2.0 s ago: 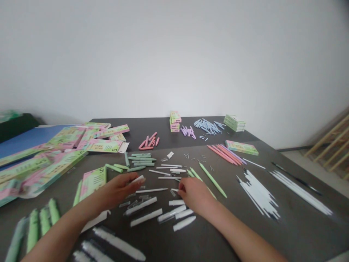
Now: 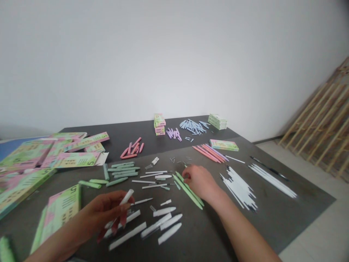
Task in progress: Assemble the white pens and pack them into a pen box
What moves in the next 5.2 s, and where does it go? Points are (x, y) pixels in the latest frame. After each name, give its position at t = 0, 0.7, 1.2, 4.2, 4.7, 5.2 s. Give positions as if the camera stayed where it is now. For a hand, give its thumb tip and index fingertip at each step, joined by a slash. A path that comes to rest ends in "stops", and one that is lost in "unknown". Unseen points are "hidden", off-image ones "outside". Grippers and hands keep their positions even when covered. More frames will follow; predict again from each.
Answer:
white pen barrel: (123, 202) (120, 194) (118, 195) hidden hidden hidden
pink and green pen box: (63, 211) (63, 211) (63, 211) (46, 245) (46, 244) (50, 230)
left hand: (133, 203)/(133, 206) (126, 199)/(125, 202) (121, 199)/(123, 200) (23, 261)/(83, 212) outside/(78, 211) (55, 254)/(50, 254)
right hand: (187, 179)/(184, 179) (169, 171)/(170, 184) (175, 176)/(170, 177) unknown

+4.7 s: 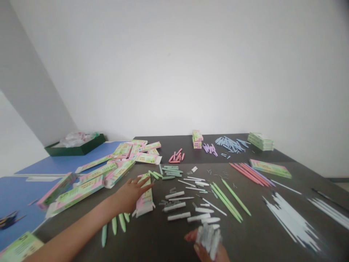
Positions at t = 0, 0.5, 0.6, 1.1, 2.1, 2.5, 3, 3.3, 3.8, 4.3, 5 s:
bunch of white pens: hidden hidden (211, 227) (204, 223) (202, 171) (210, 148) (214, 160) (214, 181) (218, 185) (222, 195) (201, 181)
pink and green pen box: (145, 195) (146, 188) (146, 188) (146, 187) (173, 184) (196, 182) (187, 178) (191, 174) (196, 168) (202, 162) (193, 163)
left hand: (132, 203)/(153, 186) (146, 203)/(141, 204) (144, 199)/(144, 198) (139, 200)/(151, 190) (180, 183)/(186, 189) (198, 176)/(203, 176) (188, 174)/(190, 181) (187, 174)/(188, 183) (191, 172)/(195, 174) (198, 176)/(203, 172) (191, 179)/(191, 174)

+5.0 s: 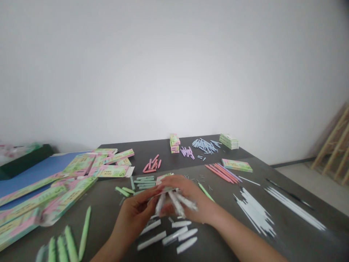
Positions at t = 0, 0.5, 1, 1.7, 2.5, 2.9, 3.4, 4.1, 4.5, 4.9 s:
bunch of white pens: (173, 201) (170, 209) (164, 208) (164, 200) hidden hidden hidden hidden hidden hidden
pink and green pen box: (164, 180) (164, 192) (160, 189) (160, 183) (151, 182) (142, 187) (140, 190) (140, 194) (142, 193) (146, 193)
left hand: (163, 198)/(165, 191) (157, 202)/(159, 196) (152, 207)/(156, 197) (154, 202)/(157, 192) (134, 181)/(137, 171) (152, 182)/(152, 171) (149, 191)/(152, 174) (156, 196)/(150, 177) (153, 194)/(153, 176) (156, 194)/(155, 177)
right hand: (160, 217)/(156, 188) (157, 227)/(152, 193) (173, 216)/(166, 208) (174, 209)/(167, 201) (163, 201)/(160, 182) (169, 195)/(166, 178) (168, 203)/(165, 189) (173, 204)/(173, 190) (173, 205)/(169, 193) (175, 198)/(173, 193)

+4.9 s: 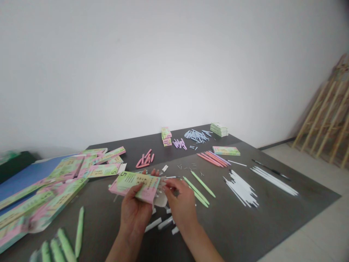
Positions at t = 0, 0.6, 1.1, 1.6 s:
right hand: (166, 187)/(163, 183) (168, 185)/(164, 184) (166, 193)/(164, 192) (169, 191)/(164, 190)

